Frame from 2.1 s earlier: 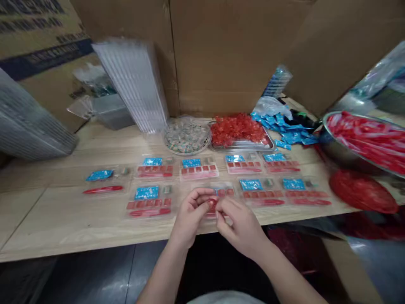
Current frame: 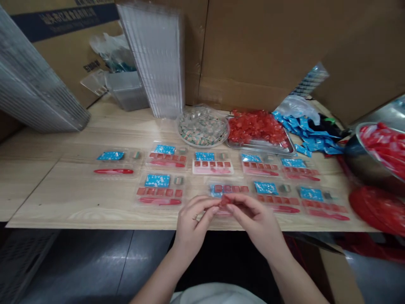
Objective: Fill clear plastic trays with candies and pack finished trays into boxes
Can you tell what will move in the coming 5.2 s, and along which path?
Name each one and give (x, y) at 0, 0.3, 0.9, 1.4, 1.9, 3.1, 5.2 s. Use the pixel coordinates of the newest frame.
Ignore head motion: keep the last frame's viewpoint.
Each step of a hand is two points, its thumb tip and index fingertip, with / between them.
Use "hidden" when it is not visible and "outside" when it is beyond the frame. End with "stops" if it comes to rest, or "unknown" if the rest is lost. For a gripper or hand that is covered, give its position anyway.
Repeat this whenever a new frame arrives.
clear insert with row of red candies: (229, 189) (229, 189) (219, 188) (231, 191) (163, 167) (96, 164) (96, 180)
clear tray with blue packet and red knife: (118, 162) (118, 162) (118, 162) (118, 162) (118, 162) (118, 162) (104, 177)
left hand: (214, 208)/(220, 202) (204, 212)/(208, 203) (209, 215)/(216, 214) (220, 238)/(215, 210) (135, 171)/(138, 164) unknown
right hand: (232, 203)/(228, 195) (220, 187)/(211, 182) (223, 186)/(217, 179) (269, 212)/(259, 204) (187, 162)/(187, 162) (187, 207)/(174, 201) (120, 183)/(118, 166)

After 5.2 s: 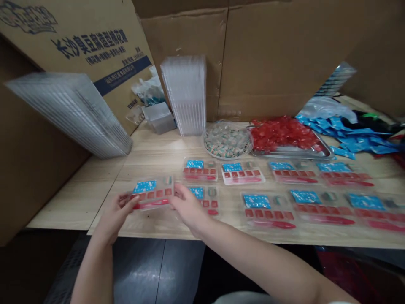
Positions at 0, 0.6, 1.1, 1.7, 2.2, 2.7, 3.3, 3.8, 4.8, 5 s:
clear insert with row of red candies: (153, 195) (198, 180) (199, 169) (251, 175) (268, 175) (290, 215) (275, 188) hidden hidden hidden
clear tray with blue packet and red knife: (153, 193) (196, 178) (198, 168) (245, 172) (256, 171) (273, 209) (264, 190) (264, 190) hidden hidden
filled clear candy tray: (201, 171) (201, 171) (201, 171) (246, 179) (252, 178) (262, 217) (247, 198) (247, 198) hidden hidden
filled clear candy tray: (242, 173) (242, 173) (242, 173) (243, 183) (247, 183) (260, 222) (246, 202) (246, 202) hidden hidden
filled clear candy tray: (293, 173) (293, 173) (293, 173) (293, 173) (293, 173) (293, 173) (288, 170) (281, 168) (252, 180) (258, 177)
left hand: (140, 195)/(135, 192) (183, 180)/(175, 172) (191, 167)/(185, 170) (239, 172)/(227, 175) (253, 175)/(240, 175) (260, 206)/(245, 193) (282, 157)/(265, 154) (294, 159)/(284, 152) (250, 177)/(237, 165) (248, 182)/(236, 178)
right hand: (171, 197)/(167, 183) (219, 188)/(215, 173) (210, 168)/(209, 164) (270, 171)/(263, 167) (286, 175)/(277, 166) (314, 221)/(307, 196) (337, 169)/(332, 165) (345, 165)/(336, 166) (285, 181)/(281, 172) unknown

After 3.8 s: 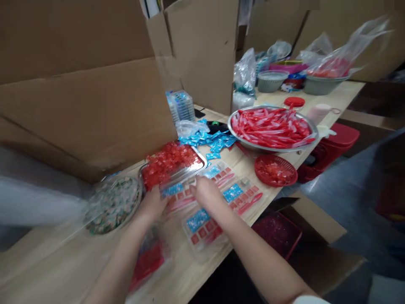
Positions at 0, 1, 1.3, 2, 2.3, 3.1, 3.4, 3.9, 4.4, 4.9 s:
filled clear candy tray: (179, 195) (153, 232) (156, 225) (152, 227) (152, 227) (152, 227) (152, 227) (152, 227) (152, 227) hidden
left hand: (169, 193)/(164, 187) (102, 272)/(92, 257) (106, 277)/(100, 273) outside outside outside outside unknown
right hand: (195, 184)/(196, 183) (143, 245)/(149, 226) unknown

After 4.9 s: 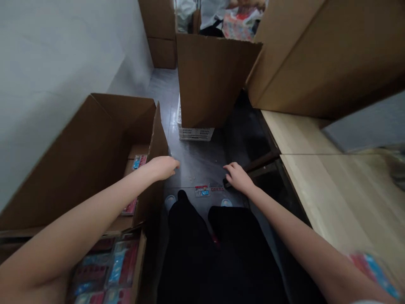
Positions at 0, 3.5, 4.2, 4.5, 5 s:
clear tray with blue packet and red knife: (206, 191) (200, 191) (189, 195) (188, 199) (186, 192)
clear insert with row of red candies: hidden (201, 195) (190, 201) (188, 206) (187, 198)
left hand: (175, 172)/(178, 169) (196, 191)/(195, 194) (186, 196)/(184, 197) (184, 200)/(182, 200) (183, 193)/(183, 193)
right hand: (229, 174)/(225, 169) (205, 192)/(205, 194) (196, 178)/(195, 178) (192, 180)/(192, 179) (193, 183)/(192, 183)

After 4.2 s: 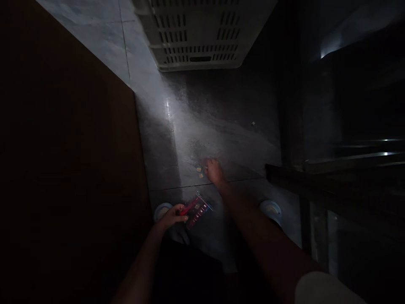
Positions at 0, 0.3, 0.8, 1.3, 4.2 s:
clear tray with blue packet and red knife: (196, 209) (193, 221) (189, 213) hidden hidden
clear insert with row of red candies: (198, 214) (196, 226) (191, 215) outside hidden
left hand: (188, 218)/(185, 213) (186, 229)/(183, 223) (181, 222)/(181, 215) unknown
right hand: (207, 168)/(205, 165) (200, 171)/(198, 168) (202, 179)/(200, 179) outside unknown

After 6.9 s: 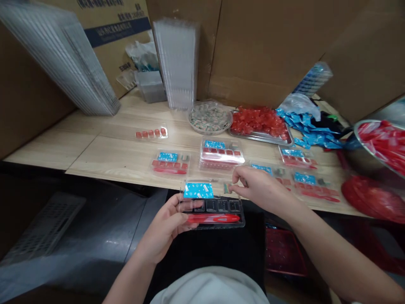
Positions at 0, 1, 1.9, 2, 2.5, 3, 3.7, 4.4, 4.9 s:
right hand: (232, 186)/(235, 184) (237, 185)/(232, 185) (238, 183)/(230, 184) (238, 181)/(230, 181) (254, 176)/(248, 169) (233, 187)/(232, 188) (239, 183)/(237, 191) (245, 185)/(239, 171) (236, 187)/(231, 175)

